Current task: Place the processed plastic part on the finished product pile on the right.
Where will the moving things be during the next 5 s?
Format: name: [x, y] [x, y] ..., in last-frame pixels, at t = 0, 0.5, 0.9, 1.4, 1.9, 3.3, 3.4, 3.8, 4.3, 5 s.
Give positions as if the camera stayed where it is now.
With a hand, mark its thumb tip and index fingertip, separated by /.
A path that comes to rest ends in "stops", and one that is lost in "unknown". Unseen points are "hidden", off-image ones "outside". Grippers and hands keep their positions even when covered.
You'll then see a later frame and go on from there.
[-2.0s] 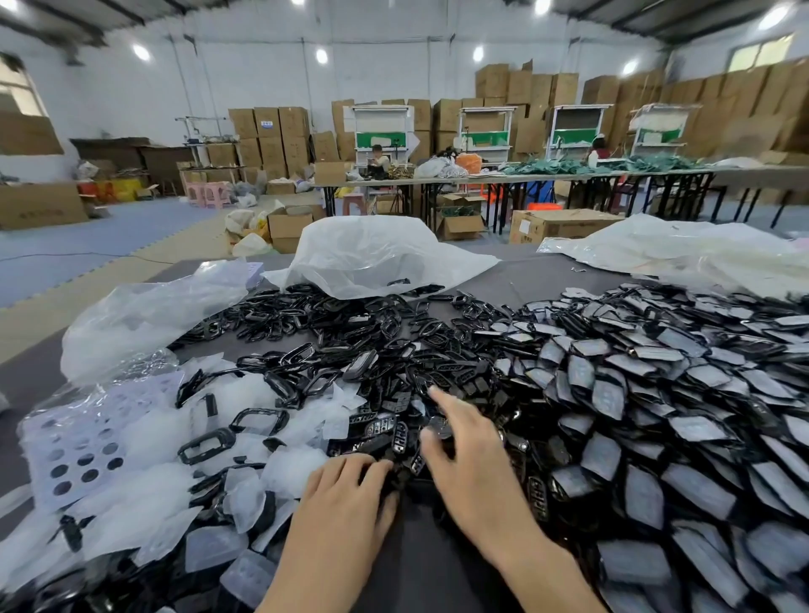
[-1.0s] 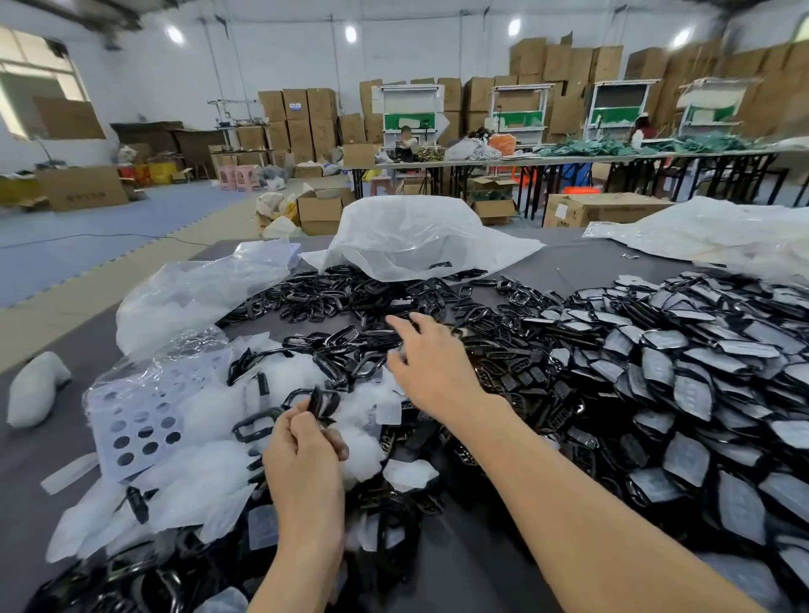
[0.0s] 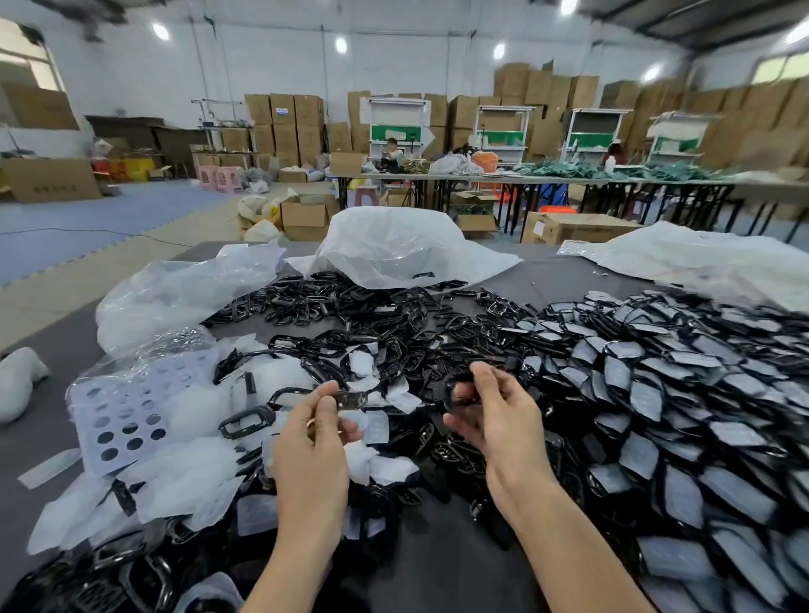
black plastic button insert: [348, 399] [398, 420] [420, 431] [416, 422] [416, 428] [459, 399] [442, 406] [424, 420] [445, 405] [415, 427]
black plastic key fob frame: [460, 389] [446, 407] [449, 397] [446, 409] [420, 428] [463, 400] [446, 408] [429, 422] [448, 408] [417, 427]
translucent white cover: hidden hidden hidden hidden hidden [398, 449] [399, 448] [390, 423] [407, 436] [411, 432]
left hand: [323, 397]/[339, 382] [381, 428]/[382, 415] [416, 449]/[433, 418] [404, 430]/[412, 415] [400, 423]/[402, 420] [402, 441]/[406, 453] [397, 434]/[405, 447] [389, 434]/[398, 406] [407, 429]/[415, 433] [399, 428]/[395, 423]
right hand: [476, 364]/[463, 371] [433, 422]/[444, 386] [440, 414]/[451, 381] [444, 414]/[451, 386] [433, 421]/[423, 411] [461, 404]/[467, 391] [450, 409]/[448, 395] [432, 423]/[425, 413] [451, 411]/[448, 399] [426, 415]/[414, 414]

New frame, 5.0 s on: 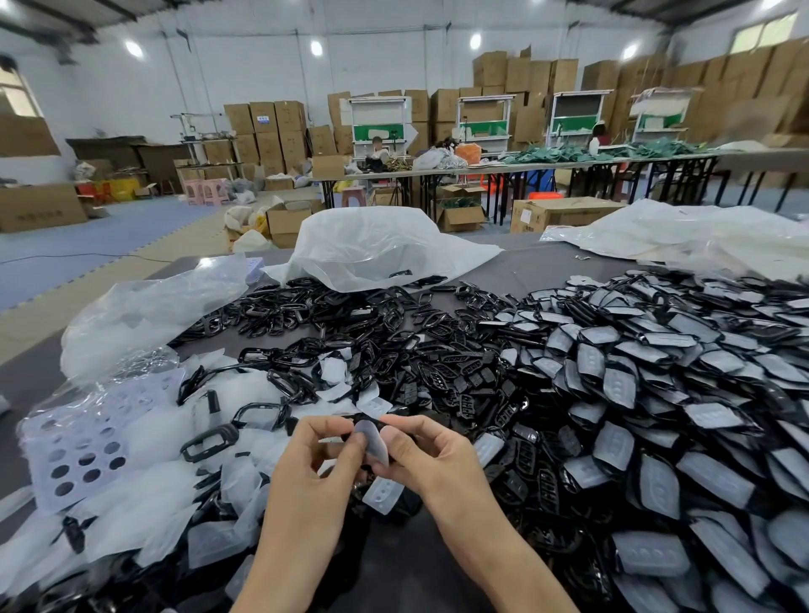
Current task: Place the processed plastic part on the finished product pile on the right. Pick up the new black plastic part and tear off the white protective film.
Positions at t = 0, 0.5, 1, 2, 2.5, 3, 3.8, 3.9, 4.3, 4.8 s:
black plastic button insert: [374, 436] [385, 435] [384, 435] [403, 455] [428, 440] [398, 446] [484, 347] [576, 293] hidden hidden
black plastic key fob frame: [377, 436] [388, 435] [387, 434] [404, 454] [428, 440] [398, 443] [486, 349] [576, 293] hidden hidden
translucent white cover: [370, 442] [382, 435] [381, 436] [401, 458] [426, 441] [397, 448] [482, 347] [574, 293] hidden hidden
translucent white cover: hidden hidden hidden hidden hidden hidden hidden hidden [385, 494] [398, 461]
left hand: [361, 438]/[354, 434] [361, 443]/[370, 428] [364, 443]/[374, 433] [380, 450]/[402, 419] [417, 498]/[455, 464] [382, 448]/[389, 438] [380, 442]/[384, 410] [404, 460]/[409, 424] [391, 606]/[423, 576] [385, 473]/[374, 454]
right hand: [383, 423]/[373, 423] [386, 429]/[379, 419] [387, 428]/[377, 420] [388, 446]/[394, 446] [416, 421]/[435, 430] [385, 428]/[394, 433] [494, 356]/[480, 343] [577, 302]/[593, 294] [459, 387]/[461, 351] [415, 442]/[408, 432]

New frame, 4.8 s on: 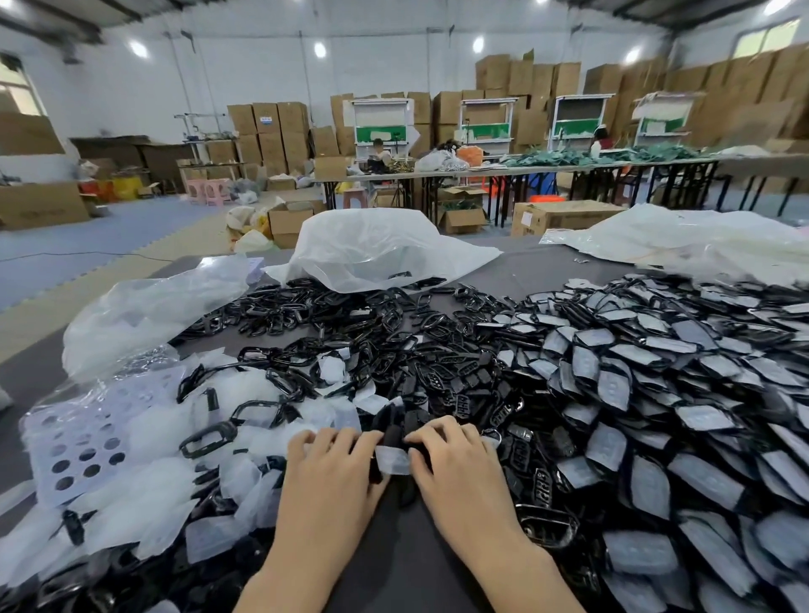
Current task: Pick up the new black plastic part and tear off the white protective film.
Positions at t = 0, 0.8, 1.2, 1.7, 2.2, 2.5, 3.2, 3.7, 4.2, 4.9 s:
black plastic button insert: hidden [351, 409] [318, 406] [327, 408] [342, 420] [343, 423] [378, 425] [376, 421] [372, 428] [425, 404]
black plastic key fob frame: hidden hidden hidden [447, 413] [433, 426] [408, 422] [398, 418] [382, 418] [373, 428] [430, 405]
translucent white cover: [393, 460] [385, 516] stops
translucent white cover: hidden hidden hidden [424, 429] [432, 424] [417, 402] [428, 402] hidden hidden [418, 433]
left hand: [380, 472]/[370, 454] [347, 422]/[361, 405] [309, 409]/[323, 392] [323, 413]/[330, 393] [339, 423]/[359, 388] [333, 417]/[348, 403] [367, 428]/[369, 426] [355, 423]/[354, 423] [355, 433]/[364, 411] [411, 524]/[406, 474]
right hand: [410, 442]/[404, 432] [400, 399]/[390, 374] [336, 403]/[337, 392] [420, 396]/[419, 401] [419, 390]/[411, 408] [402, 413]/[414, 386] [410, 407]/[395, 409] [393, 415]/[374, 410] [386, 422]/[362, 419] [435, 400]/[429, 401]

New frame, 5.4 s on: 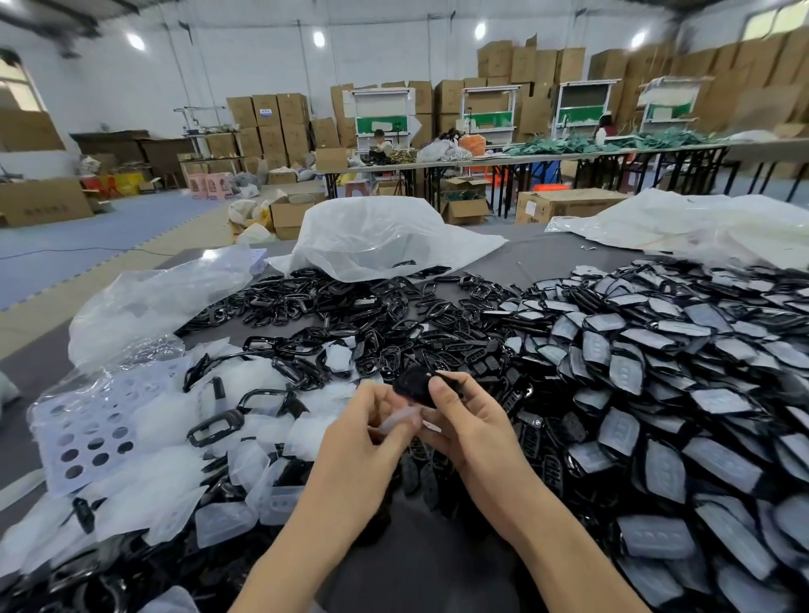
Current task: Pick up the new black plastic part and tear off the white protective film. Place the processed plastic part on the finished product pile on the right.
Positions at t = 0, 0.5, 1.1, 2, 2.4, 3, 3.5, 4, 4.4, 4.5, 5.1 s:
black plastic button insert: [418, 386] [409, 398] [436, 387] [394, 413] [391, 415] [399, 415] [402, 411] [419, 425] [428, 435] [437, 432] [428, 422]
black plastic key fob frame: [423, 387] [414, 399] [441, 389] [399, 411] [397, 415] [404, 415] [406, 411] [422, 424] [428, 434] [437, 432] [428, 422]
translucent white cover: [398, 421] [377, 411] [379, 400] [390, 418] [389, 416] [397, 415] [400, 413] [418, 427] [428, 438] [437, 433] [429, 425]
left hand: [417, 418]/[411, 417] [375, 413]/[384, 390] [368, 418]/[385, 385] [384, 411]/[381, 414] [383, 416]/[378, 401] [378, 417]/[382, 411] [381, 415]/[389, 411] [399, 430]/[413, 417] [399, 427]/[422, 408] [407, 434]/[427, 423] [408, 437]/[419, 406]
right hand: [431, 381]/[420, 383] [423, 389]/[409, 387] [441, 389]/[443, 384] [401, 409]/[402, 410] [399, 408]/[402, 404] [402, 408]/[402, 402] [413, 404]/[403, 398] [404, 418]/[399, 412] [408, 417]/[420, 419] [416, 409]/[432, 416] [413, 402]/[429, 413]

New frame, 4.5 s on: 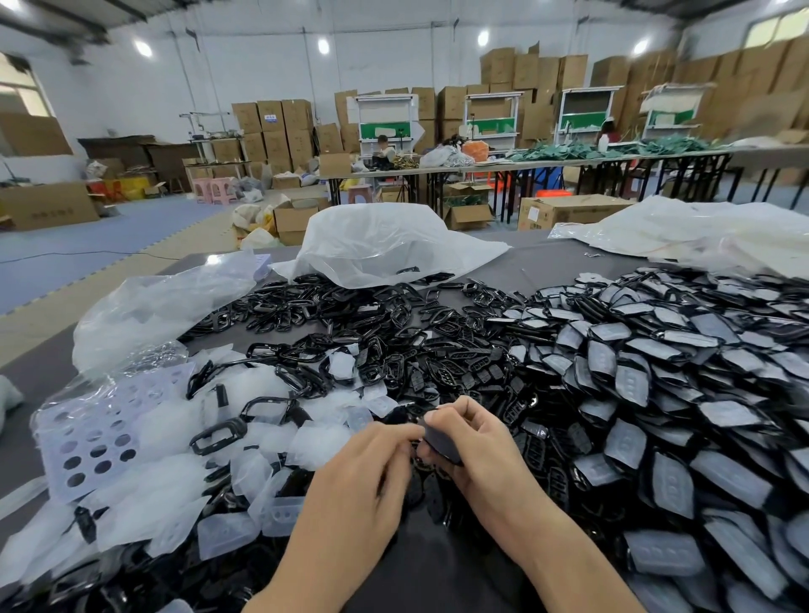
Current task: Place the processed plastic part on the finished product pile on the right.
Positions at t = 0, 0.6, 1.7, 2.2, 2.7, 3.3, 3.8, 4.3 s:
black plastic button insert: [441, 442] [433, 433] [394, 434] [566, 308] hidden hidden hidden hidden
black plastic key fob frame: [441, 442] [433, 433] [397, 434] [566, 308] hidden hidden hidden hidden
translucent white cover: [441, 444] [433, 436] [393, 435] [565, 308] hidden hidden hidden hidden
black plastic button insert: hidden hidden hidden hidden [394, 423] [364, 431] [348, 417] [362, 407]
black plastic key fob frame: hidden hidden hidden hidden hidden [424, 365] [429, 380] [459, 399]
left hand: [412, 445]/[431, 434] [412, 448]/[424, 417] [374, 427]/[396, 427] [405, 447]/[414, 406] [415, 495]/[399, 458] [379, 431]/[376, 441] [353, 415]/[369, 425] [352, 408]/[384, 398]
right hand: [420, 419]/[437, 426] [417, 413]/[434, 423] [408, 417]/[390, 414] [586, 309]/[596, 290] [411, 438]/[413, 411] [412, 361]/[421, 344] [416, 370]/[415, 383] [454, 398]/[452, 382]

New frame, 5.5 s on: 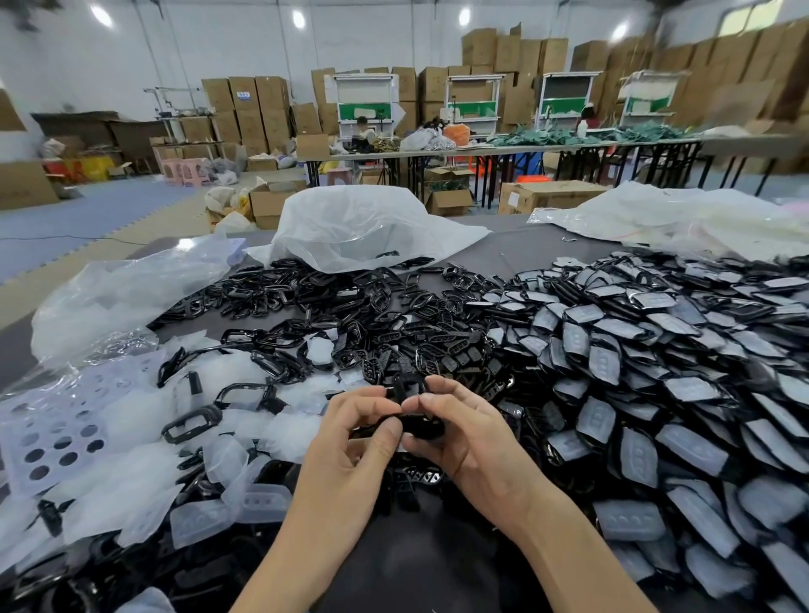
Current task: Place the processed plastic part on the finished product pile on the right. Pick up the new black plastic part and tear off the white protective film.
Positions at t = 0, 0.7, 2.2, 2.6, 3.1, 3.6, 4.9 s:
black plastic button insert: [407, 426] [380, 417] [388, 406] [445, 367] [448, 367] [409, 388] [382, 404]
black plastic key fob frame: [410, 396] [384, 414] [393, 407] [450, 370] [453, 368] [414, 390] [383, 404]
translucent white cover: [409, 434] [409, 434] [409, 434] [409, 434] [422, 425] [389, 415] [381, 405]
left hand: [396, 423]/[405, 412] [376, 417]/[377, 393] [376, 416]/[374, 385] [290, 383]/[277, 342] [415, 424]/[417, 421] [397, 415]/[394, 405] [369, 399]/[362, 382]
right hand: [418, 397]/[414, 383] [407, 399]/[377, 396] [398, 406]/[395, 394] [451, 373]/[455, 364] [455, 372]/[459, 363] [419, 390]/[417, 377] [401, 392]/[384, 394]

